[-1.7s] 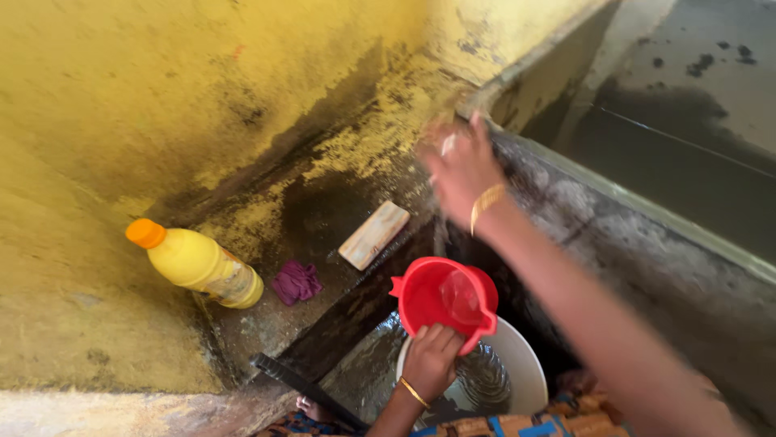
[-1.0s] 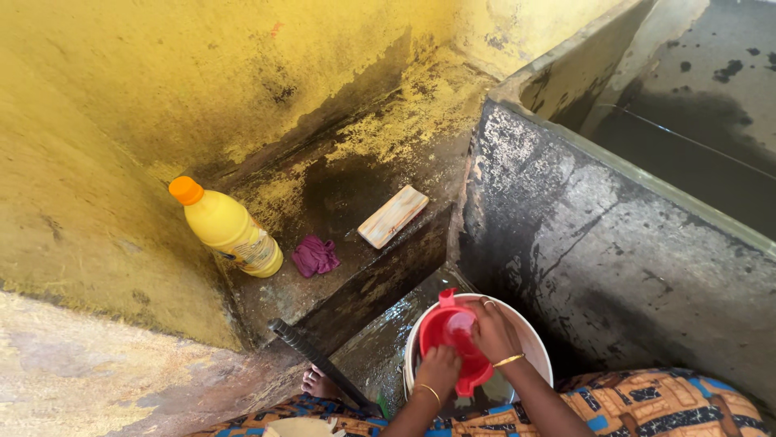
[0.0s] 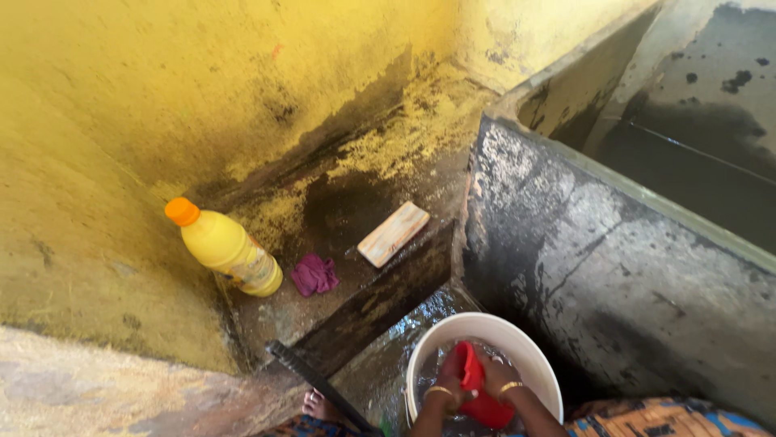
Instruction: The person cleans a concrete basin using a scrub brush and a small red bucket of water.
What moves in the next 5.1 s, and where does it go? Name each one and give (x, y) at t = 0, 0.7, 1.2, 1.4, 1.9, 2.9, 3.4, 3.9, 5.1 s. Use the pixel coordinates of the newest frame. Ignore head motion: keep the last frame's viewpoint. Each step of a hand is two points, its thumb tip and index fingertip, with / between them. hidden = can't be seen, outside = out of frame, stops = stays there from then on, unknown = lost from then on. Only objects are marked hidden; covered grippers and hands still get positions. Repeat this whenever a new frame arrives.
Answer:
small red plastic bucket (mug): (481, 388) (456, 382) (472, 383) (470, 388) (429, 334) (395, 306) (371, 331) (412, 345) (464, 346)
left hand: (479, 392)/(455, 357) (474, 380)/(460, 348) (468, 390)/(469, 361) (467, 403)/(478, 378) (393, 360)/(406, 354) (330, 329)/(330, 295) (334, 347)/(329, 302) (333, 343)/(331, 297) (393, 278)/(362, 235)
right hand: (483, 375)/(475, 339) (485, 389)/(476, 346) (490, 408)/(474, 365) (494, 425)/(474, 380) (444, 379)/(431, 359) (412, 307)/(409, 297) (398, 333)/(393, 326) (413, 329)/(410, 322) (490, 354)/(482, 349)

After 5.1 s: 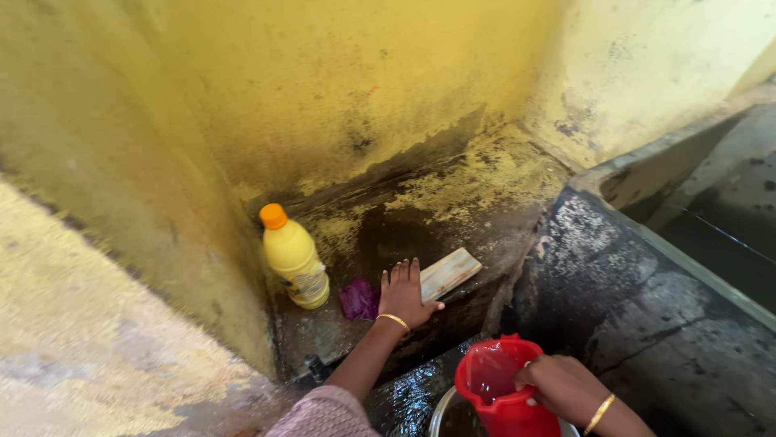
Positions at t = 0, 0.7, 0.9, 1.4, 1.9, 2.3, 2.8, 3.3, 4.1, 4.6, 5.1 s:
small red plastic bucket (mug): (507, 386) (512, 396) (477, 286) (495, 277) (499, 396) (459, 317) (427, 200) (429, 291) (448, 203) (465, 193) (716, 215)
wooden scrub brush with red bristles: (446, 274) (400, 282) (396, 276) (392, 279) (394, 295) (387, 284) (385, 278) (378, 274) (371, 266) (380, 262) (389, 268)
left hand: (439, 306)/(413, 259) (398, 306)/(374, 283) (397, 298)/(370, 275) (394, 300)/(368, 279) (392, 315)/(367, 298) (389, 300)/(359, 289) (386, 296)/(362, 284) (382, 294)/(356, 282) (374, 286)/(350, 276) (382, 283)/(361, 273) (385, 286)/(371, 279)
right hand: (534, 398)/(525, 392) (513, 372)/(510, 363) (477, 249)/(482, 253) (526, 292)/(511, 282) (514, 405)/(504, 384) (462, 275)/(471, 283) (457, 185)/(456, 186) (447, 260)/(448, 259) (489, 231)/(487, 231) (519, 224)/(514, 220) (752, 233)/(761, 229)

